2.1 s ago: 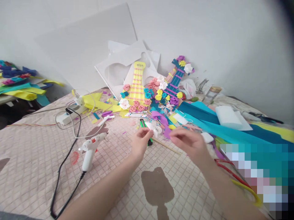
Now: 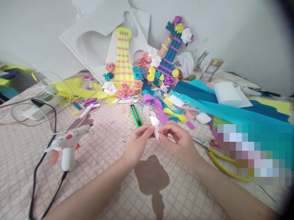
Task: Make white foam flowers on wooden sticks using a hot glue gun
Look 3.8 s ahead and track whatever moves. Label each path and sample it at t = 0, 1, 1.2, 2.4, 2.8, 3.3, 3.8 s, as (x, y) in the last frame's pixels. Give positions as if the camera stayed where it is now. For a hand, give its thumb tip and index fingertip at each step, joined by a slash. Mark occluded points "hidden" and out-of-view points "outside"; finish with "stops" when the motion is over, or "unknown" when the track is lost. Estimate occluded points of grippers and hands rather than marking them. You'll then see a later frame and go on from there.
left hand: (155, 127)/(159, 130) (161, 136)/(159, 127) (162, 136)/(160, 127) (159, 134)/(158, 126) (160, 134)/(163, 127) (162, 133)/(159, 130) (163, 133)/(160, 131)
right hand: (160, 136)/(159, 135) (164, 131)/(165, 131) (164, 132)/(164, 133) (162, 137)/(158, 130) (162, 132)/(160, 132) stops

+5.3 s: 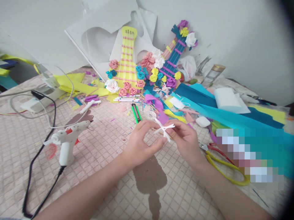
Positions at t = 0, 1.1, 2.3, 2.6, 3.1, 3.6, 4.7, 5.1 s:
white foam flower piece: (164, 130) (161, 130) (161, 130) (160, 131) stops
left hand: (163, 138)/(161, 131) (157, 134)/(160, 129) (158, 133)/(160, 130) (157, 134)/(159, 130) stops
right hand: (167, 129)/(167, 127) (163, 131)/(163, 129) (163, 133)/(164, 125) (162, 134)/(161, 129) (162, 133)/(160, 130) (162, 133)/(158, 130) (162, 134)/(159, 133) (163, 133)/(159, 133)

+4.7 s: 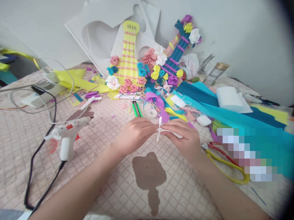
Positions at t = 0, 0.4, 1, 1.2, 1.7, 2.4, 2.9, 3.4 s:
left hand: (156, 133)/(160, 130) (156, 133)/(159, 131) (157, 133)/(159, 132) (157, 133)/(160, 131) (157, 134)/(161, 132) (157, 133)/(162, 131) (161, 129)/(161, 123) (159, 132)/(161, 128)
right hand: (163, 132)/(160, 131) (163, 131)/(160, 131) (163, 131)/(160, 131) (163, 132)/(160, 132) (163, 133)/(161, 133) (163, 131)/(161, 131) (161, 132)/(160, 128) (162, 133)/(161, 123)

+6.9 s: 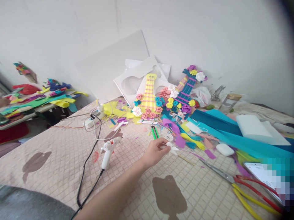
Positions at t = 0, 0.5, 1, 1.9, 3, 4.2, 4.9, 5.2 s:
white foam flower piece: (172, 149) (172, 148) (162, 140) (168, 143) (170, 154) (164, 156) (166, 156) (166, 157)
thin wooden stick: (185, 159) (185, 159) (185, 159) (190, 143) (183, 152) (282, 169) (183, 142) (181, 145)
left hand: (171, 148)/(169, 147) (172, 148)/(170, 147) (166, 140)/(164, 140) (169, 141)/(168, 143) (175, 147)/(176, 148) (171, 144)/(171, 149) (175, 147)/(173, 153) (175, 150)/(175, 155)

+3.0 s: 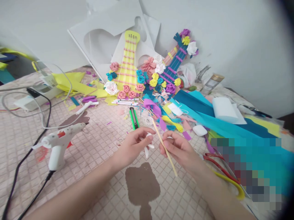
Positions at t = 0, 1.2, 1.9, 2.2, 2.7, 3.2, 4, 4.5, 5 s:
white foam flower piece: (148, 144) (141, 146) (143, 148) (143, 148) (147, 151) (152, 152) (151, 138) (152, 140) (152, 141)
thin wooden stick: (164, 147) (246, 149) (167, 135) (163, 136) (174, 132) (169, 136) (159, 138) (157, 138) (158, 140)
left hand: (154, 137)/(156, 136) (150, 132)/(149, 137) (154, 137)/(152, 142) (154, 139)/(154, 143) (151, 135)/(156, 138) (159, 148)/(159, 142) (153, 138)/(152, 137) (155, 140)/(155, 137) (155, 141)/(157, 141)
right hand: (164, 142)/(164, 141) (247, 150)/(239, 156) (156, 136)/(151, 134) (154, 136)/(153, 139) (159, 138)/(160, 135) (156, 143)/(156, 145) (161, 141)/(154, 139) (160, 140)/(156, 141) (158, 140)/(156, 146)

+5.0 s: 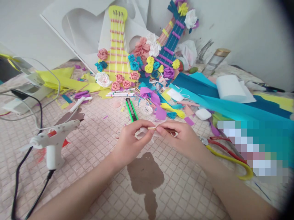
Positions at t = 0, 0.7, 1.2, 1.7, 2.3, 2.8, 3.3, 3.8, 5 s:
right hand: (157, 129)/(156, 135) (156, 129)/(157, 135) (158, 129)/(158, 128) (157, 130)/(154, 132) (158, 129)/(157, 128) (159, 128)/(157, 128) (158, 128)/(156, 131) (158, 128)/(156, 129) (158, 129)/(155, 126)

